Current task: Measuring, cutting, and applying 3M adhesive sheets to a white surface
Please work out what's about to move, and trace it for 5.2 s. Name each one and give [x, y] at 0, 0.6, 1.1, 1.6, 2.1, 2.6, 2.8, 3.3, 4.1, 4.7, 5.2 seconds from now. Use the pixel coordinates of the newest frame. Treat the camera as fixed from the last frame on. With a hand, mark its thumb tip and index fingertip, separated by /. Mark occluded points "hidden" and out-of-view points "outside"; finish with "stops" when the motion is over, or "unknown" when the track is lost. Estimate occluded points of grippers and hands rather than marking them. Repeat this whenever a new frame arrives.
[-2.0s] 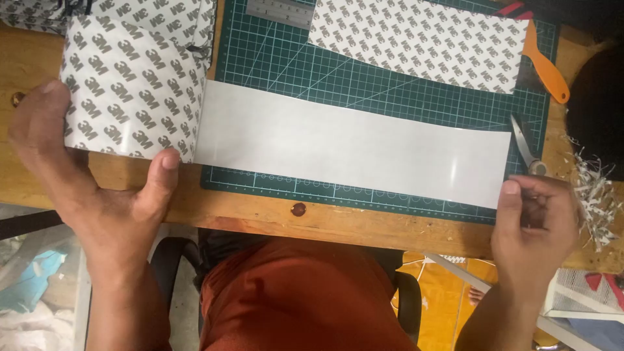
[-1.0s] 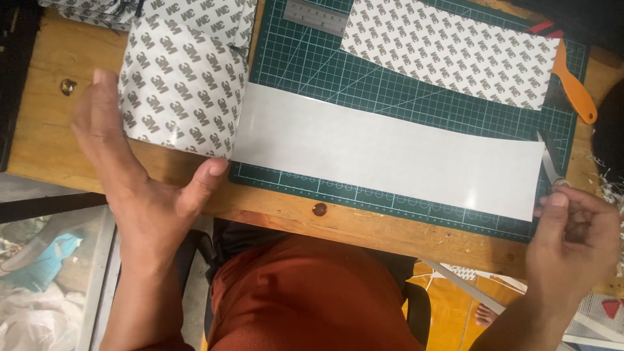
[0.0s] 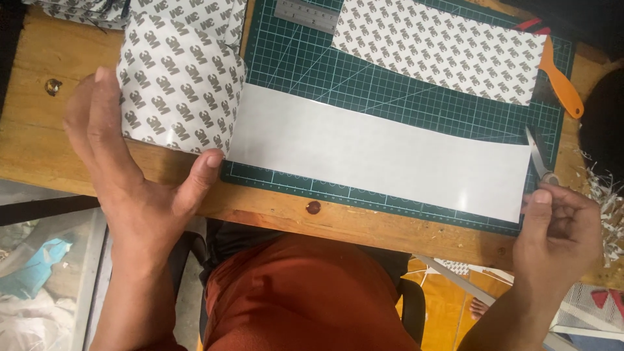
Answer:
roll of 3M tape with unrolled strip: [180, 88] [185, 88] [184, 89] [186, 92] [188, 91] [197, 94] stops
3M-printed sheet: [437, 49] [437, 49] [437, 49] [437, 49] [437, 49] [437, 49] [437, 49] [444, 40] [442, 2] [421, 14] [414, 16]
left hand: [219, 150]/[105, 76] [224, 149]/[117, 79] [225, 150]/[116, 79] [225, 152]/[116, 84] [227, 155]/[123, 82] [233, 157]/[133, 81] [234, 159]/[135, 79] [223, 183]/[132, 107] [499, 118]/[504, 78] [429, 105]/[431, 97] [427, 103]/[427, 95]
right hand: [544, 194]/[547, 189] [536, 189]/[544, 187] [537, 186]/[545, 186] [535, 184]/[540, 182] [562, 182]/[562, 183] [598, 150]/[599, 148] [586, 133]/[592, 127] [530, 79]/[560, 56] [501, 111]/[508, 71] [452, 122]/[467, 81] [448, 119]/[469, 79]

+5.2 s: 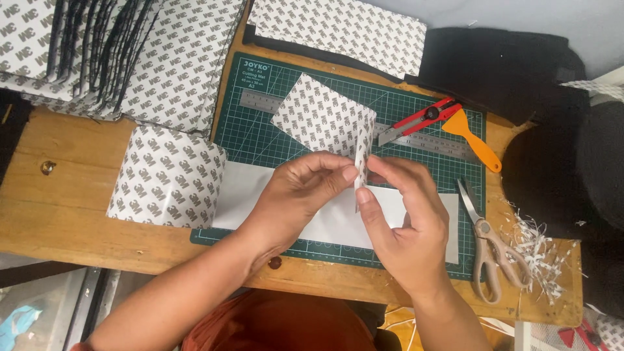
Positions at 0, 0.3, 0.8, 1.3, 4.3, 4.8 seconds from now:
3M-printed sheet: [330, 119] [326, 119] [319, 119] [318, 119] [425, 30] [540, 91]
3M-printed sheet: hidden hidden hidden [373, 174] hidden [573, 250]
left hand: [352, 176]/[353, 170] [354, 179]/[358, 174] [356, 178]/[359, 178] [356, 178]/[361, 180] [501, 9]/[483, 33] [582, 46]/[549, 61]
right hand: [363, 191]/[373, 162] [362, 190]/[375, 160] [371, 188]/[375, 163] [378, 181]/[377, 171] unknown

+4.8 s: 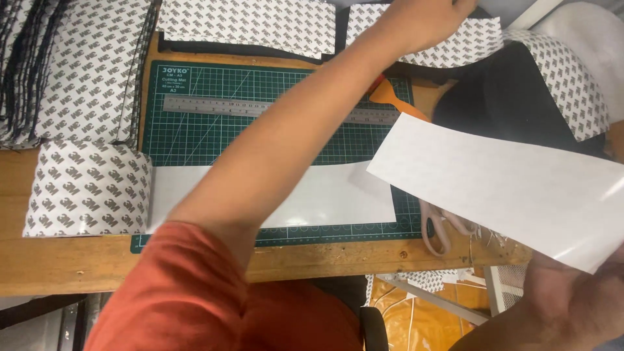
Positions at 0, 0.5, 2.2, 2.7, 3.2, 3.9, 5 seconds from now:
3M-printed sheet: [449, 44] [390, 63] [390, 63] [390, 63] [390, 63] [390, 63] hidden
3M-printed sheet: [507, 185] [459, 121] hidden [256, 67] [213, 110] [302, 185] [309, 192]
left hand: outside/[445, 13] [459, 32]/[431, 44] unknown
right hand: outside [509, 152]/[521, 141] [324, 111]/[334, 83] [331, 92]/[326, 79] [367, 125]/[371, 118] [405, 174]/[407, 168] [395, 191]/[398, 184]

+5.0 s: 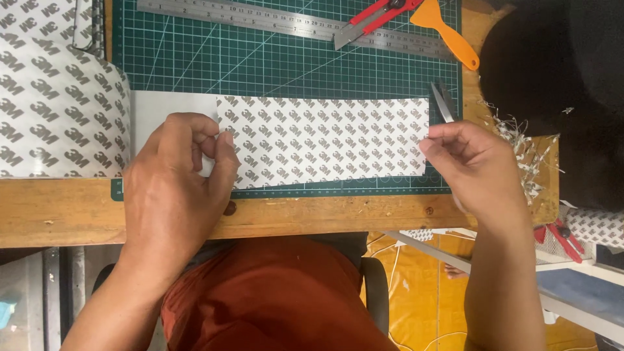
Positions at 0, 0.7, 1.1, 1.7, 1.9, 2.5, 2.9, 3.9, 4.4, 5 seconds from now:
3M-printed sheet: [324, 139] [324, 138] [326, 139] [327, 138] [327, 138] [329, 137] [331, 137] [338, 134] stops
left hand: [223, 140]/[211, 136] [225, 133]/[215, 131] [227, 136]/[217, 131] [227, 136]/[218, 133] [227, 137]/[218, 134] [230, 134]/[221, 133] [232, 133]/[224, 133] [235, 130]/[226, 128] stops

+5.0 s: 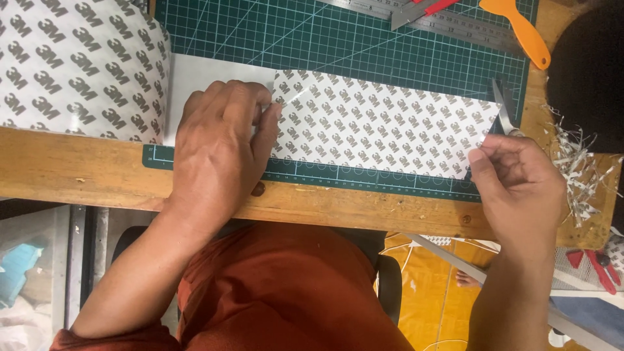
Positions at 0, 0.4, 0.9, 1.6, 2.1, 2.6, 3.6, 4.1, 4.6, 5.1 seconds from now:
left hand: [276, 106]/[265, 102] [274, 105]/[266, 101] [275, 104]/[266, 101] [278, 104]/[264, 105] [279, 106]/[266, 102] [280, 103]/[266, 104] [278, 100]/[265, 104] [280, 102]/[263, 106] [284, 100]/[253, 94] [266, 104]/[284, 98]
right hand: [475, 153]/[484, 141] [473, 153]/[485, 141] [476, 151]/[486, 141] [472, 154]/[483, 141] [473, 152]/[483, 140] [473, 151]/[482, 141] [469, 151]/[478, 139] [469, 153]/[482, 124] [470, 154]/[469, 132] [482, 165]/[476, 134]

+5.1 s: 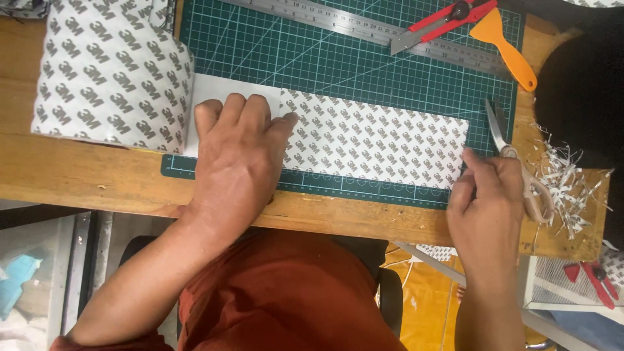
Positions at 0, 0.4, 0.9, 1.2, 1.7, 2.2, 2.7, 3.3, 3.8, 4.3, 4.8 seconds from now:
3M-printed sheet: [371, 139] [370, 139] [370, 142] [368, 142] [369, 142] [387, 145] [346, 142] [341, 142] [388, 145] [370, 142] [370, 144]
left hand: [275, 121]/[291, 116] [334, 158]/[334, 122] [344, 157]/[325, 133] [341, 160]/[325, 130] [344, 160]/[323, 133] [379, 190]/[382, 139] [339, 204]/[343, 166] [323, 177]/[330, 151] [340, 202]/[327, 152] [349, 214]/[338, 139] [298, 164]/[334, 137]
right hand: [474, 180]/[468, 152] [421, 161]/[424, 134] [478, 143]/[479, 108] [462, 135]/[475, 106] [446, 133]/[471, 127] [532, 174]/[517, 133] [346, 195]/[376, 158] [345, 219]/[358, 184] [451, 186]/[503, 170] [401, 182]/[422, 147] [403, 177]/[420, 149]

